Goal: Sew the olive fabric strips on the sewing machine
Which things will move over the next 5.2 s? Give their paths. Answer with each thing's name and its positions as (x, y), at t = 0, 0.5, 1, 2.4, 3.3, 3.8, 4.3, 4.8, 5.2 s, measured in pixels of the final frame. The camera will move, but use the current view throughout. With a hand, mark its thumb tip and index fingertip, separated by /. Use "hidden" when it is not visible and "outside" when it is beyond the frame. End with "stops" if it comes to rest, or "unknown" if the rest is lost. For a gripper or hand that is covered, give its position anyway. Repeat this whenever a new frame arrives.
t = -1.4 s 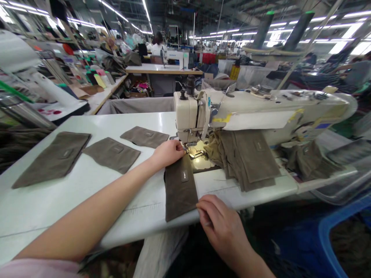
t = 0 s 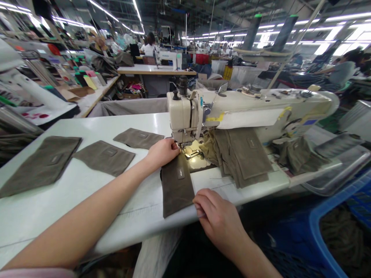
olive fabric piece with label: (177, 184) (176, 176) (176, 171) (169, 149) (167, 140) (167, 140) (161, 172) (159, 187) (156, 202)
left hand: (177, 150)/(174, 152) (173, 221)/(190, 207) (180, 211)/(190, 201) (181, 174)/(185, 168) (179, 159)/(183, 157) (177, 159)/(181, 150) (162, 216)/(173, 199) (164, 236)/(172, 213) (148, 249)/(162, 229)
right hand: (204, 210)/(195, 210) (210, 218)/(192, 205) (204, 207)/(191, 202) (265, 174)/(257, 164) (266, 167)/(269, 160) (253, 175)/(253, 169) (217, 187)/(213, 183) (179, 174)/(171, 168) (158, 169)/(156, 170)

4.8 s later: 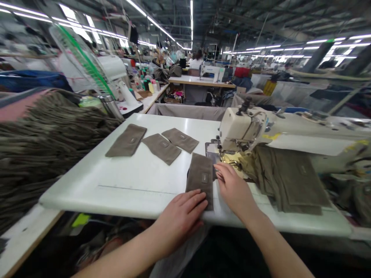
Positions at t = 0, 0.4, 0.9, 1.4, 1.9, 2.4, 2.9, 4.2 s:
olive fabric piece with label: (201, 179) (197, 191) (158, 145) (160, 151) (148, 148) (148, 148) (148, 148) hidden
olive fabric piece with label: (181, 140) (181, 140) (187, 145) (191, 150) (166, 138) (165, 156) stops
left hand: (202, 220)/(210, 204) (194, 222)/(203, 213) (168, 159)/(167, 162) (167, 171)/(168, 164) (171, 160)/(174, 153) (168, 179)/(169, 170) (169, 181)/(169, 171) (153, 161)/(144, 163)
right hand: (219, 174)/(212, 167) (200, 165)/(197, 165) (145, 132)/(145, 130) (172, 136)/(174, 132) (163, 109)/(161, 110) (173, 130)/(169, 129) (171, 132)/(169, 129) (155, 140)/(157, 136)

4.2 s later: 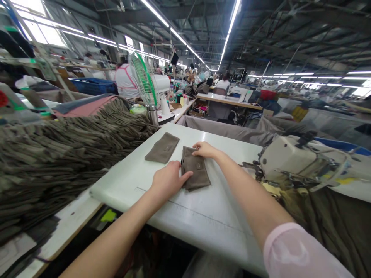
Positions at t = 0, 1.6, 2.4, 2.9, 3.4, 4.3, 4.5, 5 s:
olive fabric piece with label: (195, 168) (192, 148) stops
olive fabric piece with label: (343, 228) (343, 228) outside outside (260, 224) (256, 216) stops
left hand: (190, 172)/(180, 172) (217, 177)/(215, 163) outside outside (276, 198)/(261, 196) (257, 181)/(251, 183) stops
right hand: (189, 150)/(191, 147) (367, 247)/outside outside outside (290, 272)/(294, 265) (289, 259)/(277, 253) (289, 258)/(279, 256) (288, 258)/(279, 256)

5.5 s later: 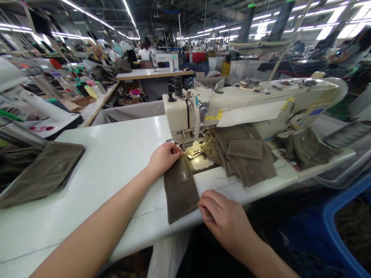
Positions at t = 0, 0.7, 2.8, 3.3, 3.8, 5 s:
olive fabric piece with label: (180, 188) (179, 179) (172, 151) (169, 146) (167, 142) (137, 152)
olive fabric piece with label: (245, 150) (245, 150) (261, 222) (254, 208) hidden (189, 194)
left hand: (181, 152)/(178, 157) (191, 220)/(199, 210) (185, 174)/(188, 169) (184, 165)/(187, 163) (182, 160)/(185, 160) (183, 157)/(183, 161)
right hand: (205, 207)/(200, 212) (214, 219)/(198, 207) (283, 190)/(279, 188) (277, 191)/(274, 189) unknown

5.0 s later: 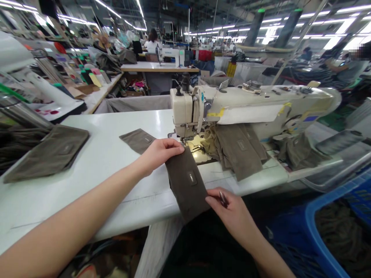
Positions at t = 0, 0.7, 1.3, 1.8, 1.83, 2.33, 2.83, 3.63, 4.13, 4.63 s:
olive fabric piece with label: (139, 141) (139, 141) (139, 141) (139, 141) (139, 141) (130, 142) (127, 147) stops
olive fabric piece with label: (187, 182) (178, 180) (178, 177) (178, 177) (178, 177) (177, 174) (178, 172) (177, 161) (175, 154) (174, 148)
olive fabric piece with label: (239, 151) (239, 151) (239, 151) (239, 151) (239, 151) (239, 151) (240, 147) (251, 156) (248, 204) (244, 202)
left hand: (184, 149)/(183, 153) (180, 147)/(178, 152) (180, 146)/(177, 150) (180, 146)/(177, 149) (180, 145)/(177, 149) (153, 151)/(151, 153) (181, 206)/(195, 195) (185, 194)/(194, 185) (185, 184)/(192, 175) (183, 173)/(191, 166)
right hand: (207, 195)/(203, 196) (203, 198)/(190, 194) (202, 199)/(193, 198) (199, 199)/(194, 201) (199, 199)/(194, 200) (200, 204)/(192, 198) (243, 159)/(238, 152) (274, 147)/(272, 150) (265, 181)/(265, 185) (260, 182)/(259, 186)

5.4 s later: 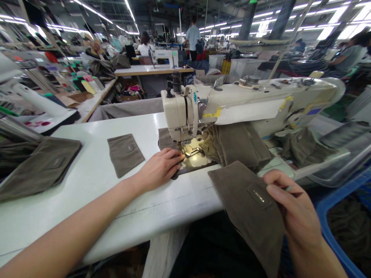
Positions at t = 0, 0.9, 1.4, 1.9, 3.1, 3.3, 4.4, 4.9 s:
olive fabric piece with label: (169, 144) (165, 141) (163, 139) (137, 159) stops
olive fabric piece with label: (252, 210) (242, 215) (230, 215) hidden (180, 192) (180, 187) (177, 183) (175, 174)
left hand: (181, 165)/(186, 160) (178, 159)/(184, 155) (178, 161)/(177, 148) (151, 191)/(154, 172) (177, 155)/(176, 159) (177, 153)/(176, 156) (178, 150)/(175, 153) (184, 188)/(186, 188)
right hand: (265, 184)/(266, 188) (253, 189)/(253, 196) (243, 199)/(247, 209) unknown

